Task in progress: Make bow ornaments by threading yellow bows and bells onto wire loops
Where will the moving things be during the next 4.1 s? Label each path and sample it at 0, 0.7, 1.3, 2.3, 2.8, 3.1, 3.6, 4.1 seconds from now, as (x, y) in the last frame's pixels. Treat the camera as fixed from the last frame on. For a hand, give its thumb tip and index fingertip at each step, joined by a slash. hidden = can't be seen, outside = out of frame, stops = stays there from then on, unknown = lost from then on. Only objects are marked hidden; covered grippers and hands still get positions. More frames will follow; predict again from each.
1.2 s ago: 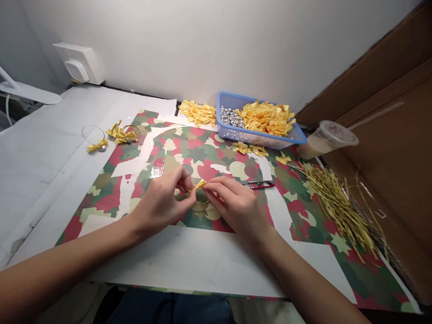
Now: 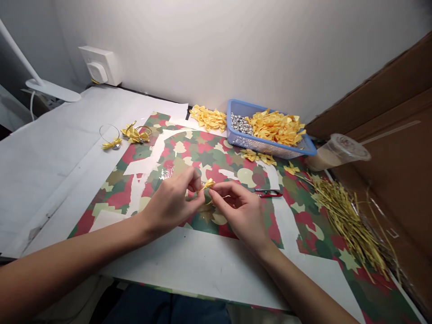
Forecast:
left hand: (199, 189)/(197, 193) (201, 191)/(198, 198) stops
right hand: (211, 192)/(208, 192) (213, 193)/(210, 194) (212, 193)/(209, 194) (220, 193)/(212, 191) (217, 195)/(210, 196) stops

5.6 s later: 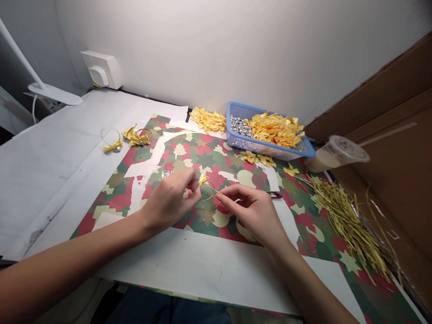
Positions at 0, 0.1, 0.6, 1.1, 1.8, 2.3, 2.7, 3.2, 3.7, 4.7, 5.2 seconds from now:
yellow bow with bell and wire loop: (203, 181) (203, 178) (213, 187) (211, 184) (212, 187) (213, 187) stops
left hand: (194, 186)/(190, 194) (194, 185)/(189, 192) (210, 191)/(189, 187) (204, 191)/(186, 190) (210, 189)/(185, 185) (210, 187)/(182, 185) (211, 188)/(182, 186) (212, 185)/(183, 185) (211, 184)/(186, 186) (216, 186)/(198, 187) (216, 184)/(202, 187)
right hand: (217, 194)/(218, 200) (215, 200)/(218, 204) (223, 188)/(224, 186) (222, 192)/(222, 193) (222, 190)/(224, 192) (223, 190)/(227, 194) (224, 190)/(226, 194) (224, 187)/(228, 193) (223, 186)/(229, 193) stops

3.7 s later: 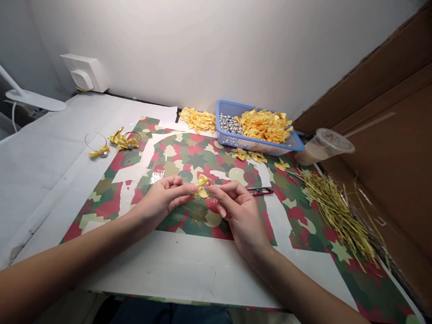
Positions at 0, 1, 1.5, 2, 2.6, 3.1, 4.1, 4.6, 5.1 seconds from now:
left hand: (199, 186)/(175, 189) (204, 188)/(186, 191) (203, 186)/(191, 189) (205, 186)/(195, 189) (205, 186)/(201, 188) (204, 187)/(196, 188) (207, 188)/(191, 190) (205, 188)/(183, 193) (208, 191)/(186, 195)
right hand: (211, 187)/(218, 194) (214, 186)/(222, 192) (213, 187)/(221, 194) (213, 188)/(221, 195) (213, 187)/(219, 193) (213, 187)/(220, 194) (212, 187)/(220, 194) (212, 190)/(233, 196) (210, 189)/(234, 199)

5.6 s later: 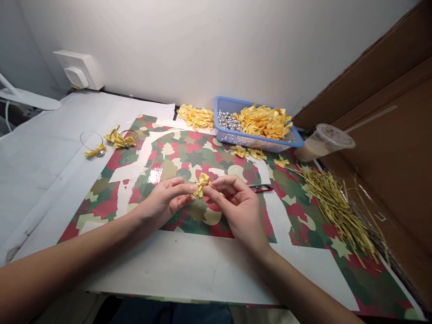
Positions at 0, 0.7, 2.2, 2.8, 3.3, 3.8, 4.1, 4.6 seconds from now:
yellow bow with bell and wire loop: (202, 186) (200, 187) (201, 188) (201, 187) (202, 207) (207, 207) stops
left hand: (202, 186)/(180, 191) (202, 188)/(180, 194) (201, 189)/(177, 194) (201, 191)/(170, 190) (208, 206)/(178, 197) (205, 210)/(180, 199) stops
right hand: (205, 188)/(214, 187) (210, 192)/(206, 198) (210, 190)/(207, 198) (206, 194)/(204, 188) (210, 197)/(207, 203) (221, 183)/(221, 192) (226, 182)/(226, 192) (228, 179)/(228, 190)

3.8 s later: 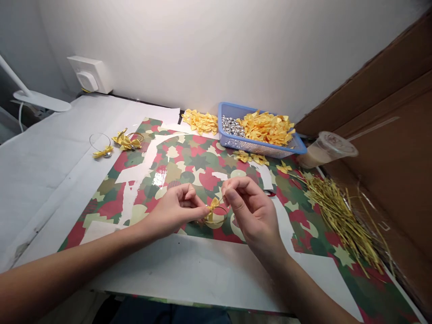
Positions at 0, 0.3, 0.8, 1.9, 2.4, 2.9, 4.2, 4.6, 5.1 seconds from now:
yellow bow with bell and wire loop: (212, 210) (212, 210) (214, 209) (205, 193) (206, 193) (204, 195) (203, 201) (213, 200) (211, 201)
left hand: (210, 213)/(185, 201) (209, 213)/(185, 201) (211, 214)/(186, 201) (197, 202)/(195, 211) (198, 206)/(201, 209) (201, 203)/(200, 204) (198, 203)/(199, 199) (206, 205)/(210, 199) (201, 201)/(208, 197)
right hand: (226, 187)/(227, 195) (232, 186)/(231, 195) (234, 183)/(233, 194) (207, 203)/(204, 208) (208, 205)/(205, 210) (207, 208)/(204, 214) (207, 206)/(209, 211) (216, 199)/(220, 201) (215, 202)/(217, 203)

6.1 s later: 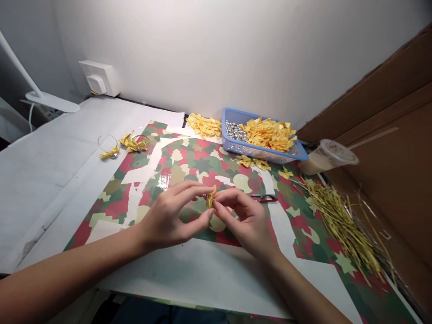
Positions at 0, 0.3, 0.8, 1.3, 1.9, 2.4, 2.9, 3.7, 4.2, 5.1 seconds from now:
yellow bow with bell and wire loop: (211, 197) (210, 198) (212, 194) (210, 195) (207, 193) (201, 194) (194, 191) (197, 197) (195, 192) (198, 213)
left hand: (208, 207)/(217, 194) (212, 207)/(216, 196) (210, 202)/(219, 195) (204, 200)/(215, 196) (205, 196)/(210, 190) (207, 200)/(207, 193) (200, 195)/(202, 183) (203, 199)/(202, 193) (196, 195)/(200, 186) (200, 210)/(205, 203)
right hand: (216, 203)/(214, 206) (216, 205)/(213, 209) (217, 203)/(216, 207) (215, 204)/(215, 207) (209, 202)/(207, 199) (201, 191)/(198, 194) (194, 193)/(190, 189) (192, 195)/(195, 200) (211, 218)/(204, 208) (211, 210)/(194, 208)

